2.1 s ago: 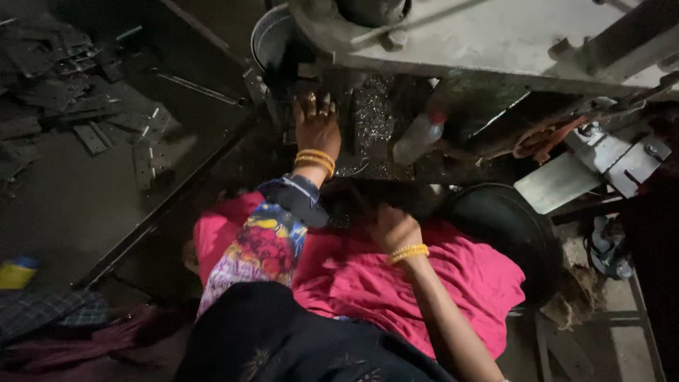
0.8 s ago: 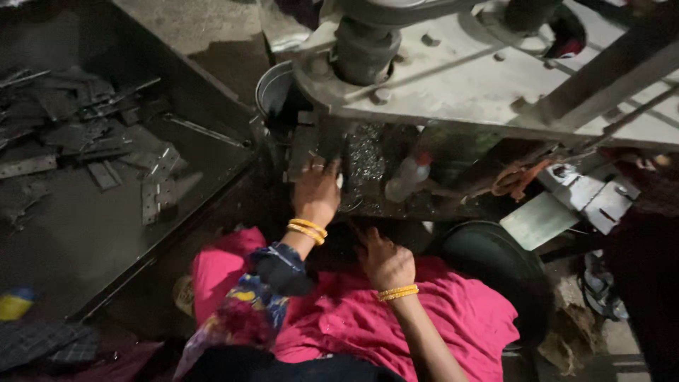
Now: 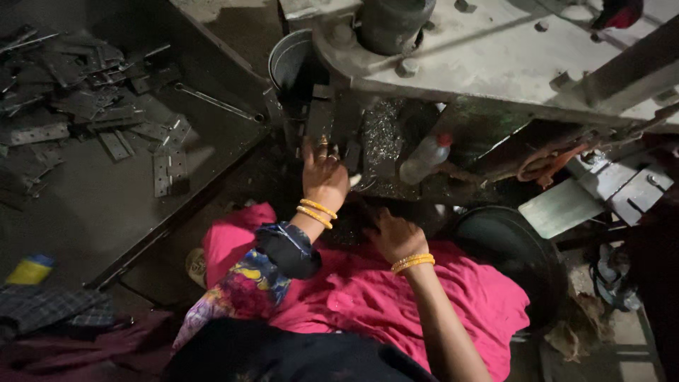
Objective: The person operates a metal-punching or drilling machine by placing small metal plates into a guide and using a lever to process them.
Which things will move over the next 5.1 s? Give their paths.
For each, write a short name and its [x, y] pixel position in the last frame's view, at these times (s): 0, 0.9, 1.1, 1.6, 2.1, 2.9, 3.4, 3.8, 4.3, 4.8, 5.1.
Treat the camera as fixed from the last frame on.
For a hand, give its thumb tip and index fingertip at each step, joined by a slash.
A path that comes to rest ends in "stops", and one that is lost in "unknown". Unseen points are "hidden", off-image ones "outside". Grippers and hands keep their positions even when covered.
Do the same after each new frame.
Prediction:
perforated metal hinge plate: [170, 173] [170, 173] [170, 173] [170, 173] [170, 173] [170, 173] [170, 173] [170, 173] [161, 156] [175, 164] [169, 160]
left hand: [353, 177]/[336, 158] [350, 170]/[334, 152] [342, 157]/[334, 138] [339, 147]/[337, 126] [333, 143]/[339, 126] [336, 131]/[336, 117] [344, 133]/[342, 115] [331, 150]/[332, 131] [181, 177]/[160, 169] [176, 182]/[167, 176] [178, 168]/[163, 166]
right hand: [365, 228]/[383, 216] [360, 231]/[380, 219] [368, 236]/[383, 226] [377, 238]/[379, 236] [368, 246]/[378, 241] [384, 234]/[386, 237] [384, 227]/[384, 232] [382, 239]/[385, 238] [377, 208]/[386, 207] [383, 208]/[392, 208] [379, 214]/[389, 211]

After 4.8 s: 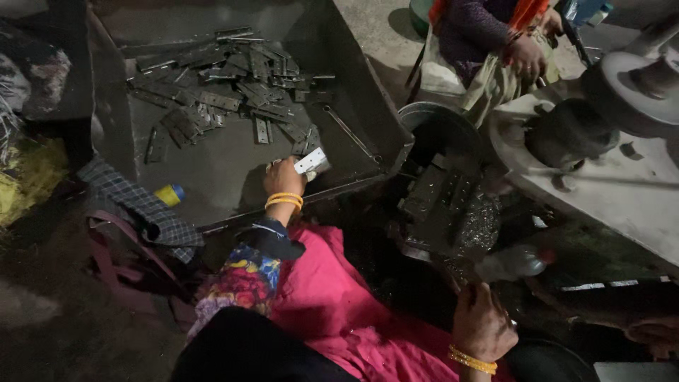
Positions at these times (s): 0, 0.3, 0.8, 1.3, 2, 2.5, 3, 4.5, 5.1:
bent metal lever handle: [454, 282] [455, 284] [462, 287] [460, 286] [455, 290] [458, 279] [460, 284] [436, 288] [429, 301]
perforated metal hinge plate: [310, 161] [308, 156] [409, 114] [410, 125] [426, 136] [424, 131] [457, 232] hidden hidden
left hand: [299, 174]/[295, 166] [306, 164]/[296, 158] [398, 142]/[413, 122] [401, 150]/[421, 133] [419, 160]/[442, 143] [415, 160]/[438, 140] [452, 251]/[471, 233] [450, 229]/[452, 203] [450, 222]/[456, 199]
right hand: [470, 284]/[477, 288] [466, 287]/[477, 289] [469, 289]/[479, 294] [473, 292]/[482, 291] [468, 297]/[478, 290] [468, 298]/[478, 298] [466, 295]/[476, 295] [439, 311]/[449, 321] [428, 325]/[438, 326]

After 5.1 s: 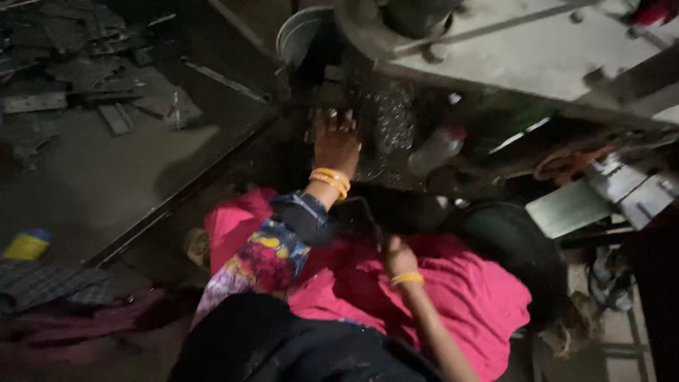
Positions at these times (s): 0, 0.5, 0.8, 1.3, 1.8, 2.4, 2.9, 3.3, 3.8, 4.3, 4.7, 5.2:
bent metal lever handle: [373, 223] [377, 221] [376, 225] [382, 211] [385, 213] [382, 208] [384, 205] [386, 202] [376, 201] [379, 209] stops
left hand: [358, 144]/[355, 118] [354, 132]/[357, 114] [359, 121]/[359, 97] [351, 186]/[355, 163] [377, 143]/[372, 141] [363, 164]/[354, 132] [364, 158]/[357, 124] [366, 158]/[357, 128] [364, 148]/[357, 115] [361, 143]/[358, 118] [353, 131]/[353, 110] [352, 126]/[349, 109]
right hand: [379, 244]/[388, 240] [390, 243]/[394, 238] [393, 244]/[389, 246] [382, 216]/[400, 212] [386, 225]/[402, 212] [382, 222]/[396, 212] [387, 219]/[399, 210] [391, 217]/[394, 204] [384, 226]/[395, 210] [390, 232]/[396, 229] [396, 233]/[396, 232] [396, 233]/[396, 230]

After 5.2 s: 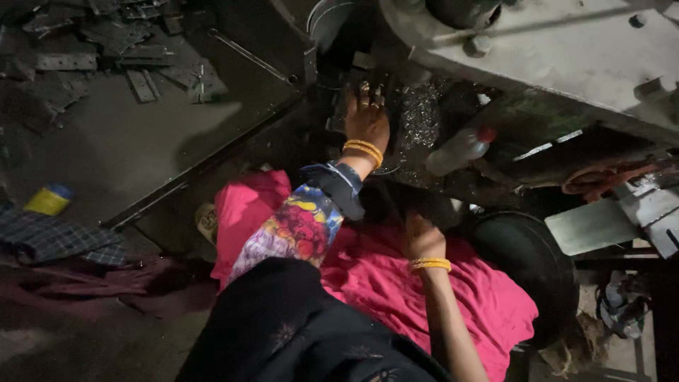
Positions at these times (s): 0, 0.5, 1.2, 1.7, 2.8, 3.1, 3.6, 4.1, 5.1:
bent metal lever handle: [392, 205] [402, 210] [409, 198] [409, 196] [405, 201] [413, 209] [424, 202] [402, 197] [390, 208]
perforated metal hinge plate: [204, 83] [204, 83] [181, 63] [223, 98] [387, 166] [408, 185] [386, 180] hidden hidden
perforated metal hinge plate: hidden hidden hidden [238, 113] [221, 117] stops
left hand: [381, 116]/[380, 99] [382, 111]/[382, 92] [232, 78]/[208, 62] [228, 122]/[225, 101] [389, 182]/[379, 160] [407, 198]/[404, 182] [392, 187]/[390, 176] [391, 143]/[375, 118] [382, 137]/[386, 107]
right hand: [407, 232]/[407, 228] [411, 223]/[413, 223] [417, 193]/[436, 194] [421, 190]/[436, 194] [408, 200]/[429, 176] [406, 215]/[428, 182] [423, 202]/[427, 182] [405, 207]/[420, 192] [399, 230]/[405, 227]

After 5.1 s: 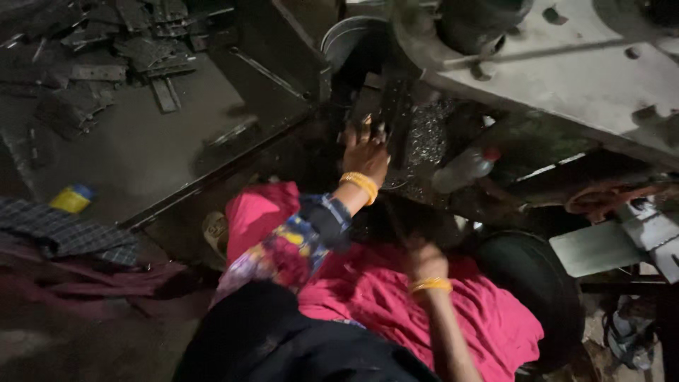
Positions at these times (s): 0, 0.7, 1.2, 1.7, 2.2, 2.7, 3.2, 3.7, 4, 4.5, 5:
bent metal lever handle: [397, 226] [399, 233] [398, 234] [398, 235] [400, 218] [395, 211] [396, 225] [393, 222] [392, 215] [393, 223] [391, 236]
left hand: [387, 156]/[390, 128] [386, 145]/[389, 123] [390, 141]/[390, 121] [394, 131]/[397, 110] [377, 189]/[381, 170] [394, 152]/[389, 130] [399, 151]/[390, 125] [384, 150]/[383, 131] [382, 156]/[385, 133] [386, 151]/[388, 131] [385, 143]/[389, 121]
right hand: [406, 248]/[412, 246] [417, 260]/[416, 254] [403, 257]/[408, 254] [404, 257]/[410, 255] [395, 232]/[413, 231] [397, 238]/[412, 222] [400, 252]/[401, 229] [406, 240]/[411, 241] [402, 235]/[414, 237] [407, 248]/[408, 240] [393, 252]/[406, 255]

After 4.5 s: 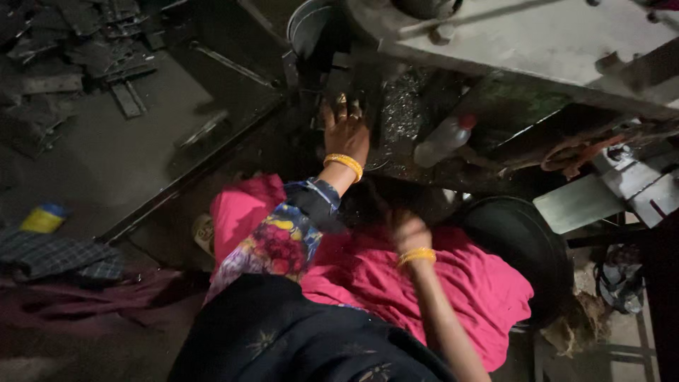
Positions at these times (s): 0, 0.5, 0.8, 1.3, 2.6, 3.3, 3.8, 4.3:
perforated metal hinge plate: [203, 131] [203, 131] [203, 131] [203, 131] [213, 135] [224, 102] [290, 42] [313, 52]
left hand: [362, 129]/[362, 108] [360, 121]/[362, 97] [360, 123]/[362, 100] [318, 127]/[321, 103] [207, 141]/[200, 124] [214, 105]/[204, 91] [304, 64]/[310, 36] [310, 89]/[321, 57]
right hand: [394, 223]/[395, 215] [382, 229]/[395, 230] [392, 222]/[404, 224] [389, 237]/[399, 216] [389, 217]/[405, 203] [382, 216]/[399, 205] [384, 218]/[401, 203] [391, 222]/[394, 211]

